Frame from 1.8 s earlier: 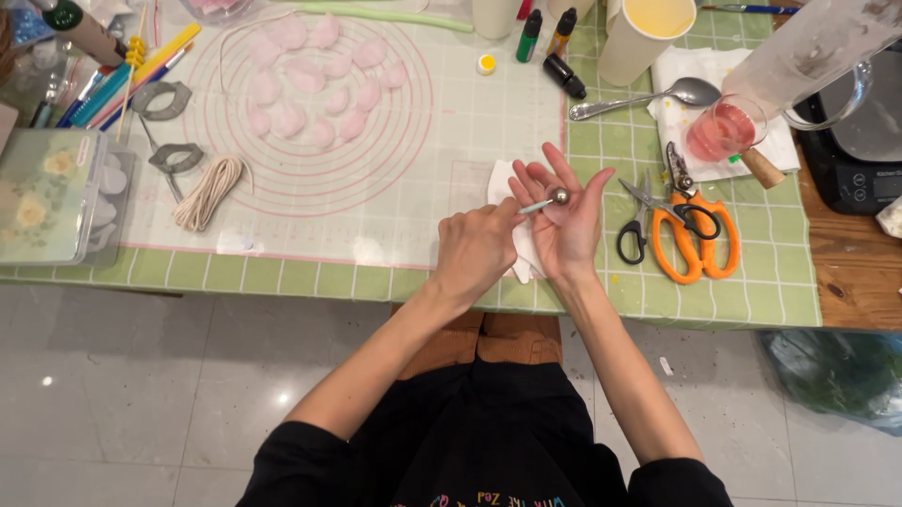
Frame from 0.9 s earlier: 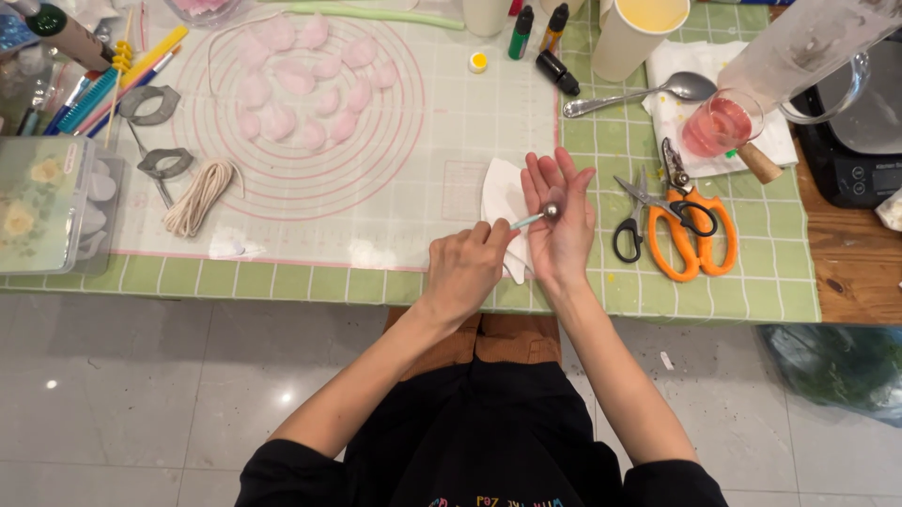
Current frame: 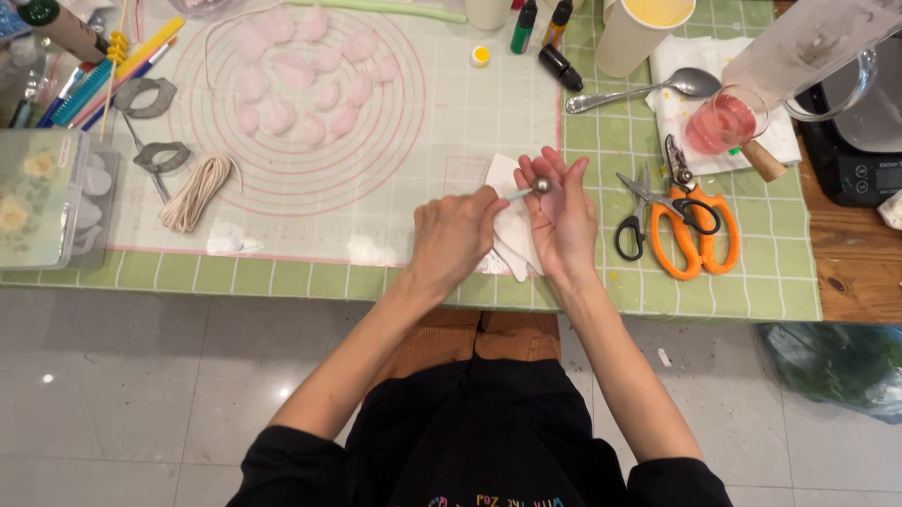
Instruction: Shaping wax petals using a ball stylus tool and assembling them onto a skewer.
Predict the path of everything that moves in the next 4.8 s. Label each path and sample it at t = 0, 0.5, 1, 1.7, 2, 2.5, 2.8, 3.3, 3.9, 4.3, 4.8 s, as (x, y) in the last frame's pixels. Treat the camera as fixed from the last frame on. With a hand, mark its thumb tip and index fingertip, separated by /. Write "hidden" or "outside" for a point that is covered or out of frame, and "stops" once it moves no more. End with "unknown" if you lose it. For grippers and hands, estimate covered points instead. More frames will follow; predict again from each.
metal ball stylus with teal handle: (500, 201) (503, 201) (506, 190) (508, 195) (510, 198) (516, 186) (430, 186) (437, 214) stops
pink wax petal: (552, 200) (555, 201) (551, 198) (553, 200) (551, 205) (552, 202) (556, 190) (524, 161) (500, 99) (505, 115) (505, 126)
left hand: (505, 204)/(489, 216) (510, 210)/(495, 207) (504, 196)/(510, 205) (501, 194)/(497, 200) (518, 203)/(514, 198) (509, 177)/(508, 180) (441, 182)/(433, 183) (529, 164)/(521, 162) (482, 88)/(494, 77) (492, 98)/(499, 92) (486, 107)/(493, 100)
right hand: (587, 163)/(544, 152) (591, 161)/(541, 150) (600, 162)/(538, 148) (596, 164)/(541, 147) (610, 164)/(537, 148) (605, 169)/(546, 147) (592, 161)/(552, 137) (528, 173)/(519, 112) (507, 101)/(494, 112) (509, 111)/(492, 117) (506, 117)/(490, 132)

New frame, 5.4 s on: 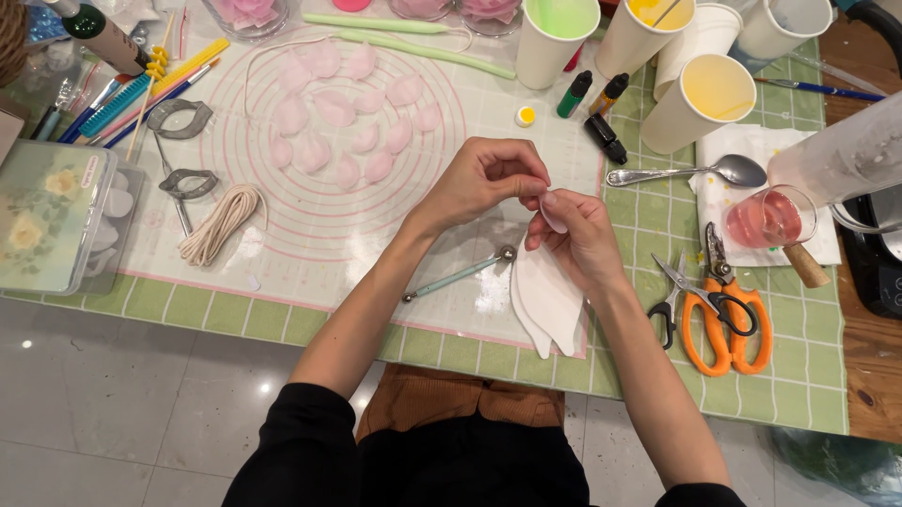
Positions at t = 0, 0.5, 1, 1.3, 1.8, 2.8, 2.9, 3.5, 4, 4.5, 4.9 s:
pink wax petal: (552, 213) (549, 213) (543, 207) (557, 195) (545, 191) (544, 191) (541, 191) (539, 185) (424, 155) stops
white leaf-shaped silicone mold half: (551, 290) (551, 290) (551, 290) (551, 290) (551, 290) (551, 290) (551, 290) (551, 290) (551, 290) (551, 290) (539, 270)
left hand: (541, 186)/(540, 187) (536, 188)/(542, 186) (532, 186)/(537, 182) (549, 188)/(542, 183) (539, 174)/(536, 174) (539, 184)/(532, 174) (537, 183)/(527, 177) (532, 180)/(524, 180) (421, 148)/(407, 148) (387, 109)/(378, 112) (415, 128)/(403, 124)
right hand: (552, 197)/(534, 207) (551, 197)/(535, 201) (548, 198)/(531, 193) (562, 186)/(564, 167) (557, 190)/(556, 169) (556, 190)/(550, 182) (553, 190)/(548, 183) (551, 189)/(549, 178) (556, 185)/(553, 166) (586, 168)/(583, 150) (507, 312)/(574, 221)

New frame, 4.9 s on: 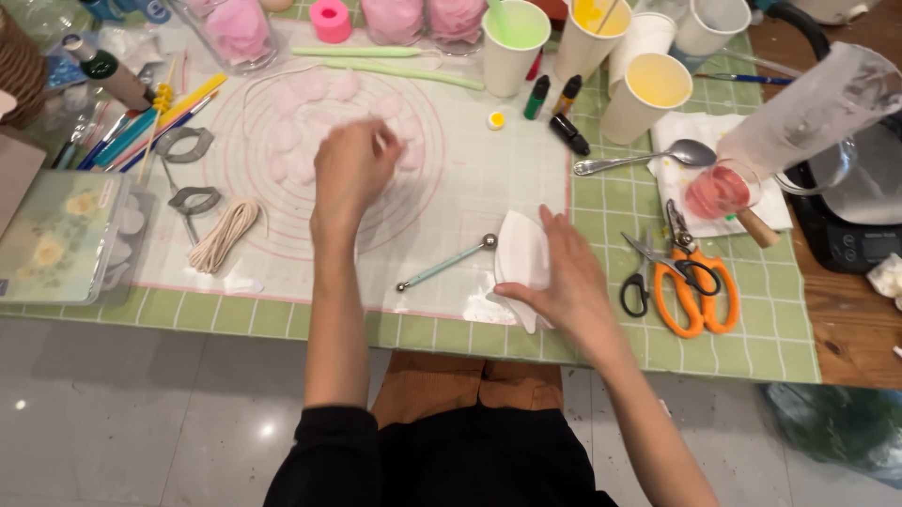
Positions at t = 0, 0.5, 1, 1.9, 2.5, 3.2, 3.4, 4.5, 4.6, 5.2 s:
white leaf-shaped silicone mold half: (524, 261) (531, 270) (594, 253) (534, 230) (219, 218) outside outside hidden hidden hidden
white leaf-shaped silicone mold half: (505, 286) (505, 286) (518, 269) (533, 243) (246, 230) outside outside hidden hidden hidden
left hand: (402, 138)/(392, 136) (456, 280)/(457, 261) (480, 275)/(487, 259) (531, 262)/(520, 233) (178, 219)/(160, 190) outside outside (284, 223)/(282, 224) (278, 223)/(279, 224) (271, 254)/(276, 246)
right hand: (497, 295)/(548, 206) (508, 289)/(551, 212) (624, 237)/(574, 219) (583, 270)/(537, 211) (464, 238)/(433, 184) (472, 231)/(443, 197) (470, 235)/(445, 205) (501, 256)/(475, 251) (504, 254)/(478, 249) (510, 256)/(485, 251)

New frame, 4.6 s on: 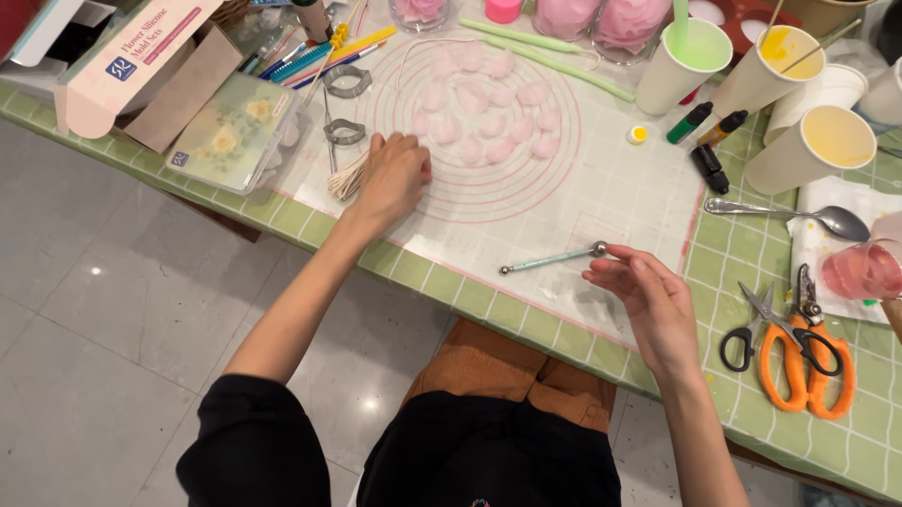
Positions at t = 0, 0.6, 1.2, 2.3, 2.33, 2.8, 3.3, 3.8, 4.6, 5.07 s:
small round white mold: (637, 135) (637, 135) (637, 135) (637, 135) (637, 135) (650, 139) (677, 180) (649, 190) (640, 194) (656, 186)
round yellow wax flower center: (640, 134) (640, 134) (640, 134) (640, 134) (640, 134) (654, 136) (684, 178) (656, 187) (649, 188) (667, 179)
left hand: (421, 171)/(421, 172) (409, 196)/(416, 190) (420, 220)/(399, 214) (582, 180)/(592, 164) (592, 175)/(605, 159) (647, 141)/(659, 110) (679, 187)/(703, 146) (647, 182)/(647, 165) (639, 178)/(628, 161) (655, 172)/(630, 156)
right hand: (640, 261)/(610, 250) (644, 265)/(615, 255) (648, 264)/(619, 254) (630, 268)/(627, 253) (630, 268)/(626, 254) (628, 270)/(621, 256) (690, 192)/(672, 180) (664, 192)/(659, 176) (655, 191)/(645, 183) (651, 192)/(674, 167)

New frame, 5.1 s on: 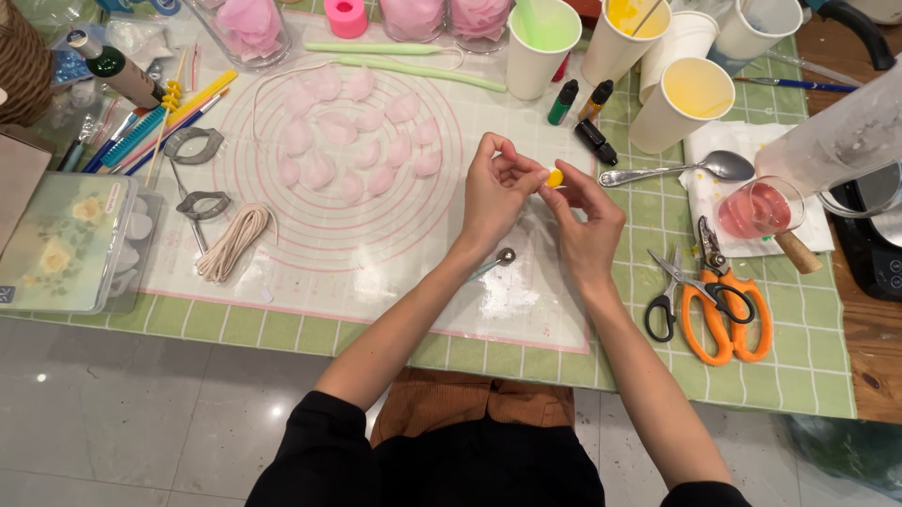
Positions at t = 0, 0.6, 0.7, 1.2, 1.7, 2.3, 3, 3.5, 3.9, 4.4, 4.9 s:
round yellow wax flower center: (554, 177) (558, 175) (558, 176) (555, 180) (549, 185) (560, 174) (583, 183) (598, 200) (617, 202) (633, 191) (635, 201)
wooden skewer with yellow wax pieces: (172, 96) (172, 96) (172, 96) (172, 96) (172, 96) (172, 96) (172, 96) (208, 90) (522, 171) (666, 240) (663, 243)
left hand: (542, 169)/(513, 159) (545, 170)/(543, 157) (547, 171)/(548, 162) (542, 179)/(541, 154) (540, 176)/(528, 160) (542, 170)/(529, 157) (284, 71)/(276, 61) (189, 105)/(181, 110) (437, 195)/(442, 190) (576, 256)/(568, 261) (573, 261)/(572, 264)
right hand: (544, 191)/(560, 160) (560, 186)/(567, 159) (559, 188)/(563, 162) (552, 193)/(560, 168) (549, 196)/(556, 174) (556, 182)/(555, 164) (596, 189)/(579, 185) (623, 176)/(594, 172) (655, 180)/(614, 163) (667, 175)/(648, 148) (662, 188)/(652, 157)

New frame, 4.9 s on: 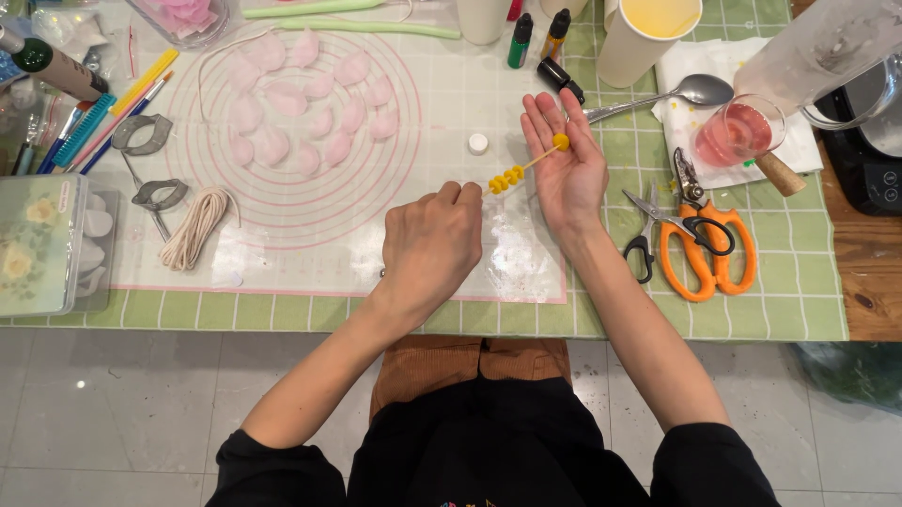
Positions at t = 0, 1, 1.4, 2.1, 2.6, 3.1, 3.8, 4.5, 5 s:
round yellow wax flower center: (561, 141) (560, 143) (559, 145) (561, 145) (562, 146) (563, 145) (614, 119) (600, 140) (605, 152)
wooden skewer with yellow wax pieces: (506, 179) (503, 181) (503, 182) (509, 181) (509, 181) (509, 183) (548, 192) (533, 201) (537, 205)
left hand: (463, 213)/(461, 216) (463, 213)/(464, 211) (464, 218)/(468, 210) (473, 219)/(477, 209) (475, 217)/(478, 208) (476, 215)/(479, 207) (541, 205)/(543, 200) (545, 209)/(548, 207) (548, 212)/(547, 212)
right hand: (575, 122)/(564, 88) (570, 125)/(563, 89) (570, 129)/(563, 93) (571, 130)/(564, 95) (572, 130)/(562, 96) (573, 130)/(563, 95) (627, 125)/(605, 89) (614, 136)/(594, 126) (622, 152)/(598, 137)

